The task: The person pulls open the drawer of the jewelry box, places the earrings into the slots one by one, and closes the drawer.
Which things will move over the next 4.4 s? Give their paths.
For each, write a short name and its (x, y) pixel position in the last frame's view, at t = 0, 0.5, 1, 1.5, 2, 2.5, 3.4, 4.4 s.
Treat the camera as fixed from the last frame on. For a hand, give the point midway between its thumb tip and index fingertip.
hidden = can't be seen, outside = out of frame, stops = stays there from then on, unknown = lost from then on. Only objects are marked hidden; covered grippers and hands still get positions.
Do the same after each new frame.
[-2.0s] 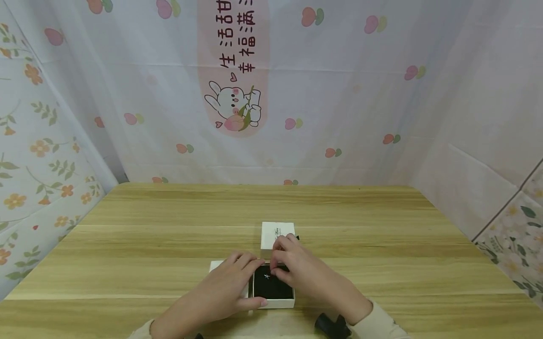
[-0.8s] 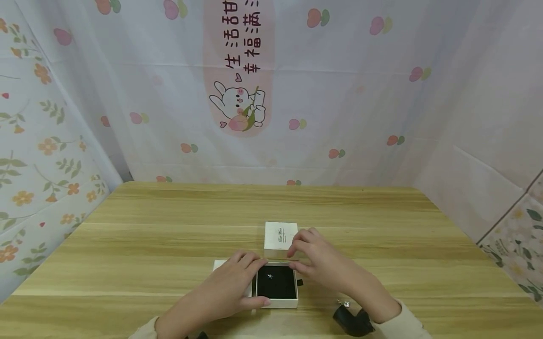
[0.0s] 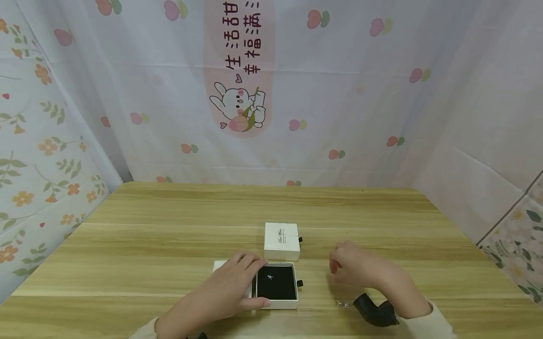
right hand: (338, 280) (355, 289) (366, 297) (366, 297) (365, 299) (361, 289) (346, 277) (300, 269)

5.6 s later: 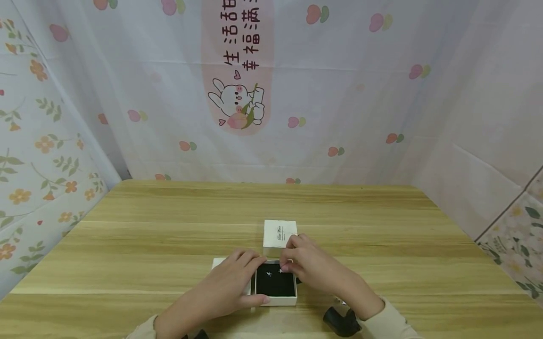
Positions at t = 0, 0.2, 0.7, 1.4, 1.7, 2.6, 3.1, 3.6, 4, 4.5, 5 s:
right hand: (285, 272) (286, 273) (287, 274) (286, 275) (287, 275) (289, 274) (286, 263) (276, 280) (279, 292) stops

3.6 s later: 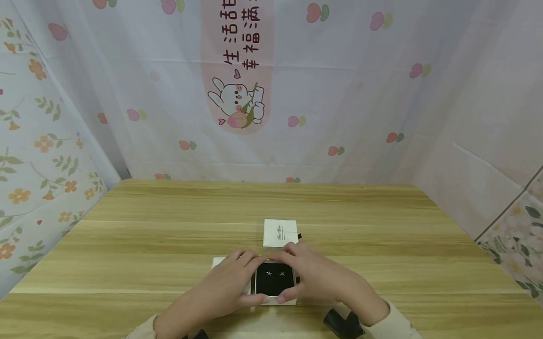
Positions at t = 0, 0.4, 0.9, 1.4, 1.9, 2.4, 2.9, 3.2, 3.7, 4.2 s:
left hand: (271, 278) (271, 278) (271, 278) (265, 275) (250, 279) stops
right hand: (276, 279) (279, 291) (278, 292) (278, 292) (276, 292) (274, 291) stops

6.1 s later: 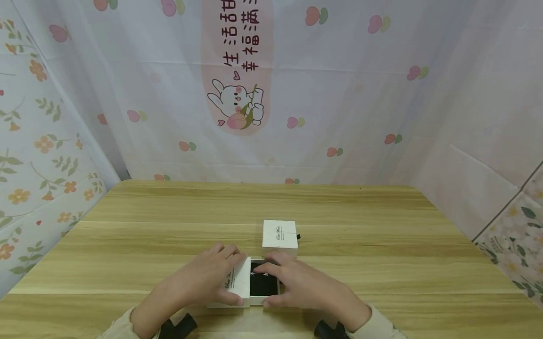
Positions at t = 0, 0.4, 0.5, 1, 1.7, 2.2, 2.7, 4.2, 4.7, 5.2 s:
right hand: (261, 289) (261, 289) (261, 289) (258, 289) (256, 289) (256, 288) (266, 272) (270, 278) stops

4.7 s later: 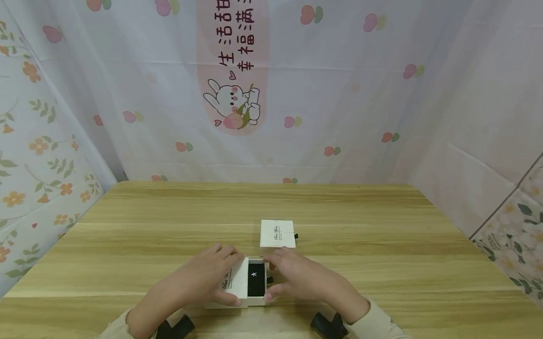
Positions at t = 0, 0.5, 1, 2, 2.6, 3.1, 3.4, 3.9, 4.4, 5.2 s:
right hand: (266, 280) (264, 281) (260, 280) (252, 280) (251, 279) (256, 286) stops

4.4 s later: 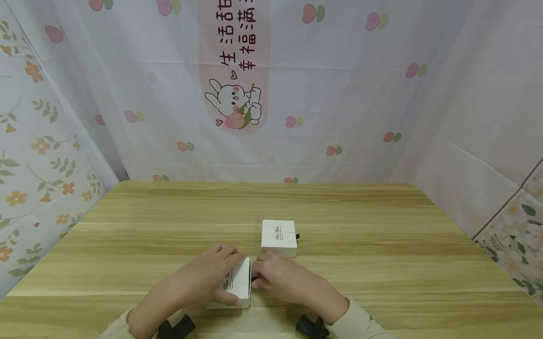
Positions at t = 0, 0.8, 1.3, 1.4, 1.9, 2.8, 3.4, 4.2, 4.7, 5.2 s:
white jewelry box sleeve: (229, 281) (229, 280) (229, 280) (229, 280) (229, 280) (232, 276) (236, 268) (238, 259) (237, 254) (237, 249)
jewelry box drawer with black lining: (249, 282) (249, 281) (249, 281) (249, 281) (250, 281) (252, 285) (249, 284) (240, 277) (236, 272) (235, 265)
left hand: (246, 281) (247, 281) (247, 282) (247, 282) (246, 283) (244, 276) (237, 277) (235, 266) (233, 260) (232, 254)
right hand: (256, 288) (255, 287) (254, 287) (254, 287) (254, 275) (258, 278) (259, 278) (257, 271) (254, 266) (252, 261)

